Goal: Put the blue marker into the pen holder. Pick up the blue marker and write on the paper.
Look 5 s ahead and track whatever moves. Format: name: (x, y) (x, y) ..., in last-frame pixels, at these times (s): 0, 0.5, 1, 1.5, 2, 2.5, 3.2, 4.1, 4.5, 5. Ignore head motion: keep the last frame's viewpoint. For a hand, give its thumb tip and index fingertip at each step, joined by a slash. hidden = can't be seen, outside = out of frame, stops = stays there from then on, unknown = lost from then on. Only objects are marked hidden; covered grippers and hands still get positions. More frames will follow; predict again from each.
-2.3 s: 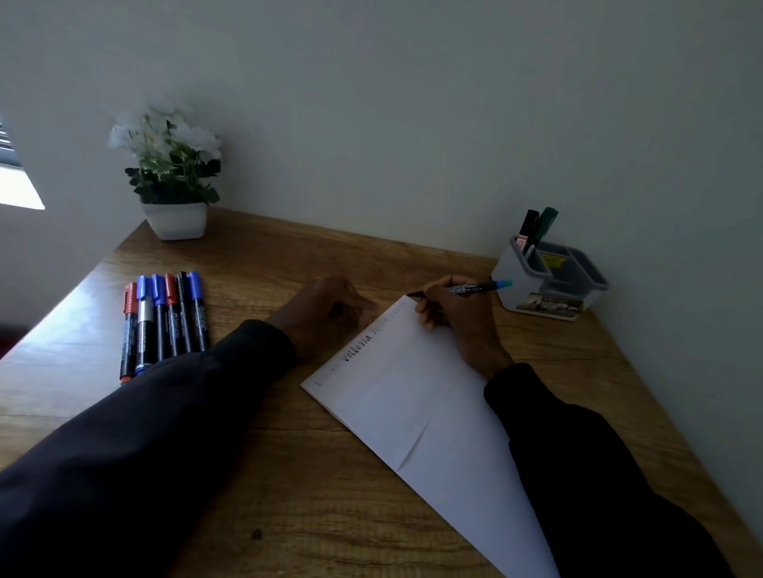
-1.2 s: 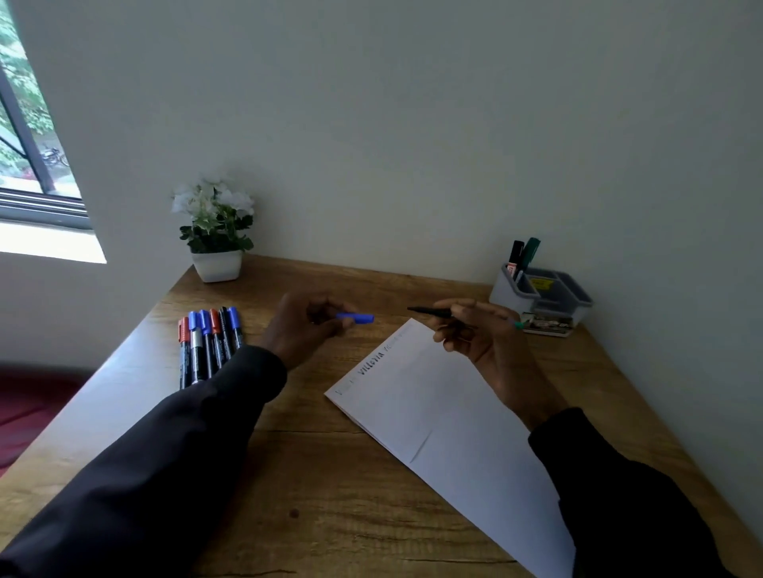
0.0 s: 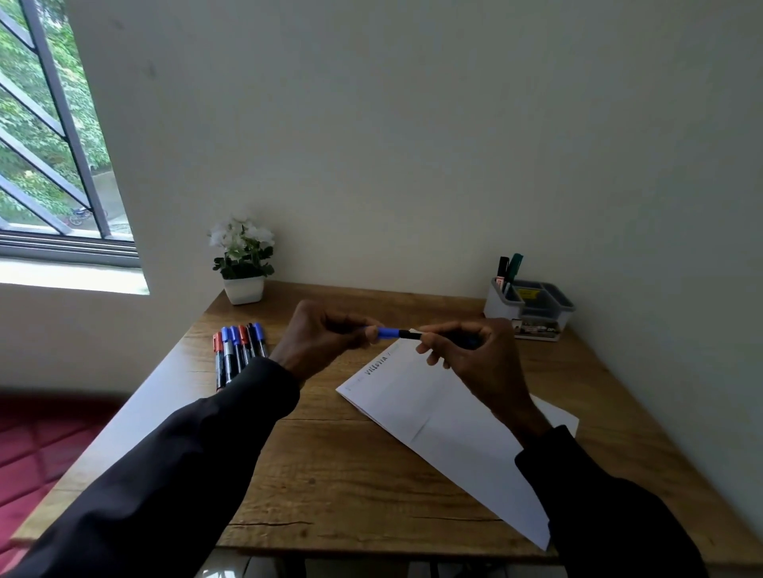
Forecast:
blue marker: (420, 335) (418, 323) (520, 276) (514, 263) (498, 275) stops
blue marker: (261, 340) (261, 340) (261, 340) (261, 340) (261, 340) (261, 340) (261, 340) (261, 340) (261, 340) (276, 344)
blue marker cap: (387, 333) (413, 291) (534, 251) (520, 249) (497, 270) stops
left hand: (372, 333)/(379, 325) (411, 296)/(413, 278) (405, 297)/(405, 290) (405, 302)/(406, 296) (399, 306)/(400, 299) (390, 306)/(390, 299) (366, 310)/(368, 302) (234, 344)/(237, 334) (228, 347)/(231, 336) (229, 347)/(231, 337)
right hand: (426, 335)/(422, 329) (412, 331)/(413, 326) (513, 282)/(519, 279) (503, 275)/(513, 279) (504, 280)/(520, 284) (492, 273)/(516, 270) (475, 267)/(482, 284) (300, 338)/(311, 354) (262, 351)/(271, 357) (271, 354)/(279, 356)

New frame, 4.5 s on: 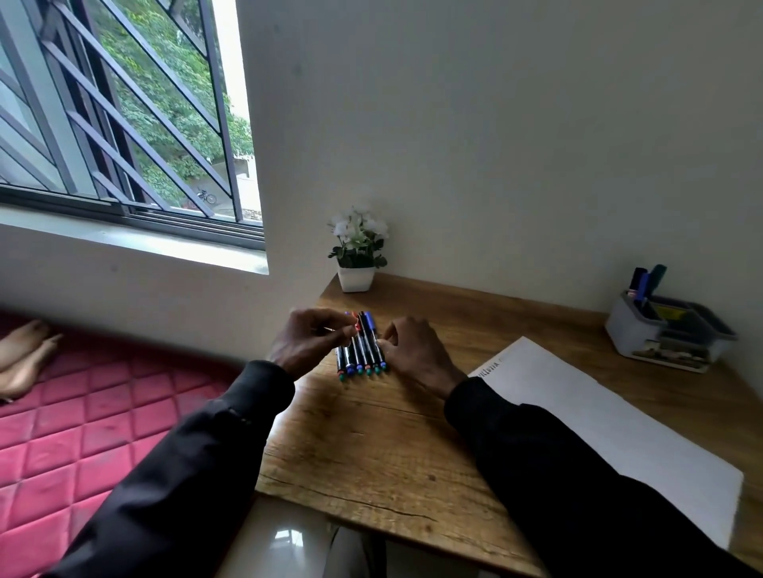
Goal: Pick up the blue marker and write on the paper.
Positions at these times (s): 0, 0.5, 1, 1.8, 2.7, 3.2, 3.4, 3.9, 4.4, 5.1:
blue marker: (376, 341) (388, 335) (465, 333) (536, 346) (561, 382) (562, 381) (554, 376) (525, 391) (524, 395) (529, 397)
blue marker cap: (368, 321) (375, 321) (432, 334) (490, 346) (465, 343) (458, 338) stops
left hand: (355, 333)/(356, 323) (355, 333)/(356, 324) (419, 339)/(428, 329) (481, 345)/(487, 347) (465, 342)/(459, 339) (446, 337)/(450, 331) (453, 363)/(464, 359) (456, 379)/(466, 372) stops
right hand: (377, 340)/(385, 347) (385, 344)/(393, 348) (471, 337)/(471, 330) (525, 335)/(492, 344) (536, 367)/(516, 372) (532, 372)/(515, 373) (516, 372)/(508, 374) (485, 388)/(484, 388) stops

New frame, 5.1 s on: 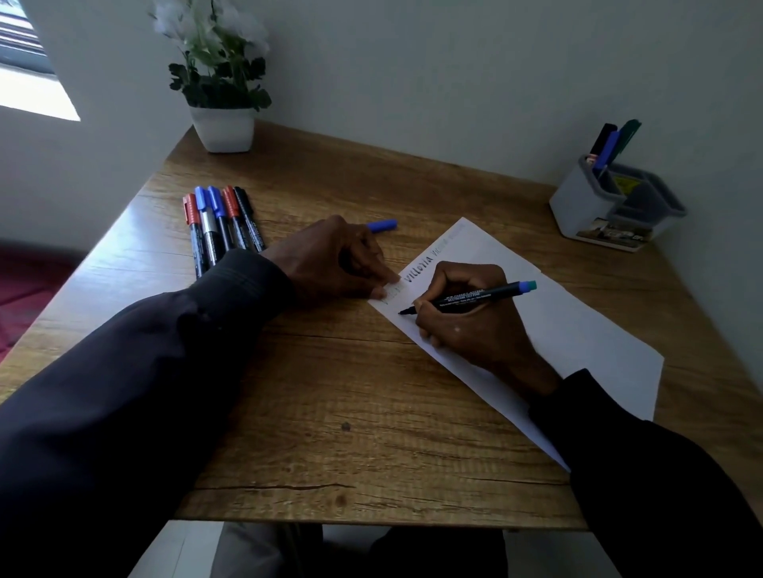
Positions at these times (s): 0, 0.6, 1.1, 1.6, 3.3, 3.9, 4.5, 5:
blue marker: (469, 299) (464, 298) (468, 295) (466, 294) (474, 283) stops

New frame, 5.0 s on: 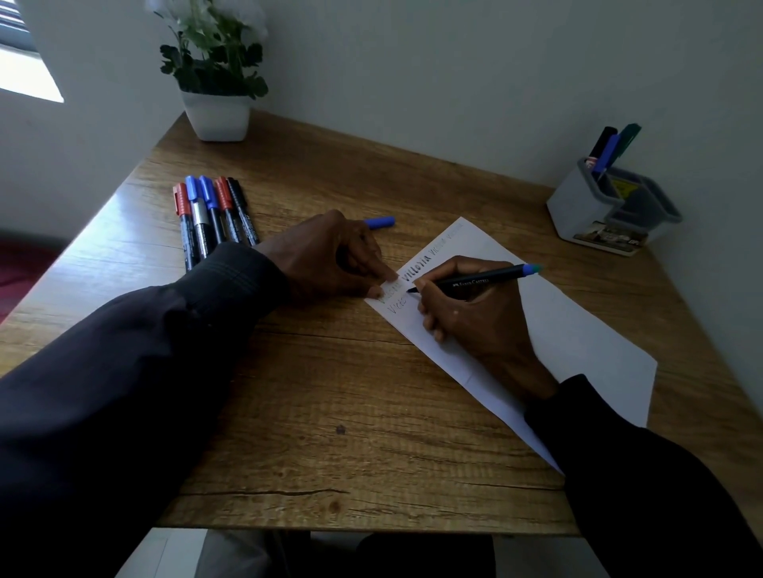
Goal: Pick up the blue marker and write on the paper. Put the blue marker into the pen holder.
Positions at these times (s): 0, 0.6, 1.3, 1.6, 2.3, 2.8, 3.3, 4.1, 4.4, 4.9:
blue marker: (475, 280) (480, 279) (489, 259) (510, 245) (539, 260) (521, 268) (522, 253) (691, 137) (629, 160) (616, 164)
blue marker cap: (379, 222) (379, 222) (379, 222) (379, 222) (416, 238) (445, 251) (482, 236) (728, 107) (645, 140) (618, 158)
left hand: (377, 287)/(397, 273) (375, 285)/(395, 273) (374, 285)/(394, 272) (376, 225)/(376, 204) (394, 240)/(405, 234) (423, 250)/(434, 242) (467, 222)/(466, 231) (520, 158)/(520, 167) (502, 157)/(497, 160) (481, 155)/(478, 160)
right hand: (418, 284)/(423, 291) (418, 286)/(423, 294) (441, 260)/(436, 267) (465, 239)/(452, 245) (537, 252)/(516, 246) (535, 260)/(508, 251) (522, 244)/(516, 246) (682, 140)/(685, 144) (615, 175)/(627, 177) (632, 165)/(631, 171)

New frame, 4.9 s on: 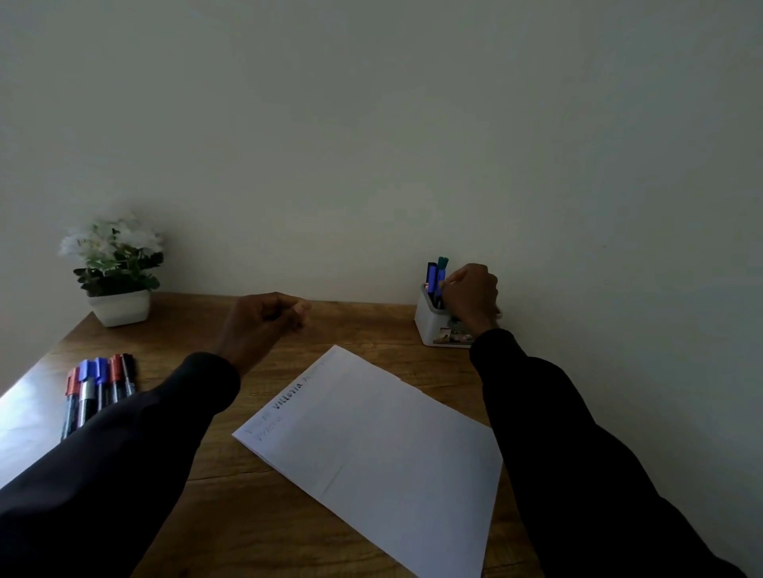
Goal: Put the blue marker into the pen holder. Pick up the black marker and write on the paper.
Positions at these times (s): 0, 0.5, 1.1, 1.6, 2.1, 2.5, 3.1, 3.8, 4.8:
black marker: (129, 375) (129, 375) (129, 375) (172, 382) (253, 356) (317, 339) (348, 353) (347, 387) (339, 395)
black marker cap: (128, 365) (128, 365) (128, 365) (149, 369) (217, 365) (263, 350) (253, 369) (261, 359) (253, 360)
left hand: (305, 307)/(308, 309) (217, 353)/(225, 351) (56, 384)/(65, 384) (58, 386)/(68, 381) (198, 366)/(209, 363) (260, 353)/(268, 343) (244, 368)/(248, 371) (258, 352)/(257, 347) (264, 403)/(275, 390)
right hand: (448, 285)/(450, 289) (308, 339)/(313, 340) (144, 385)/(155, 384) (168, 392)/(175, 389) (249, 364)/(250, 351) (288, 322)/(273, 344) (317, 348)/(298, 361) (306, 389)/(301, 396) (294, 400)/(296, 404)

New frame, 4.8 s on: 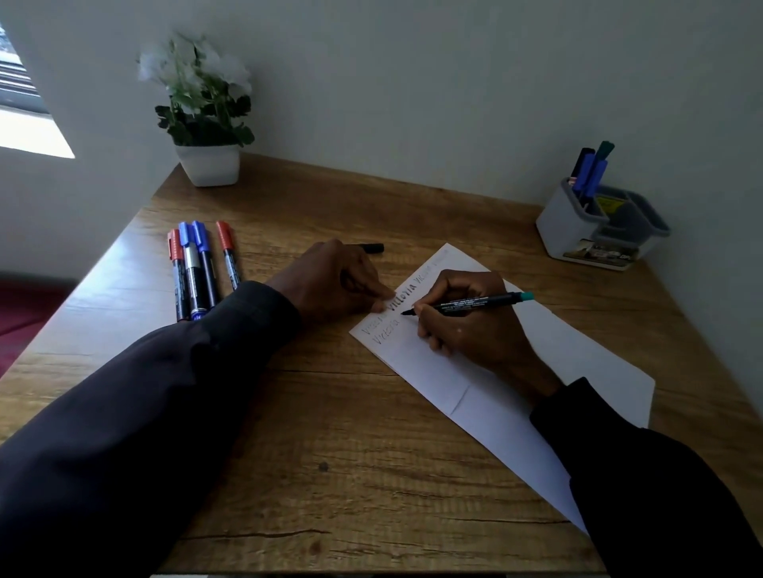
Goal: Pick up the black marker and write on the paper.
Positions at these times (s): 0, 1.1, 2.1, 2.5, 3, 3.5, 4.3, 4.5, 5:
right hand: (416, 302)/(419, 307) (416, 302)/(419, 307) (418, 295)/(423, 302) (420, 295)/(425, 303) (420, 295)/(425, 302) (423, 294)/(429, 302) (427, 292)/(433, 299) stops

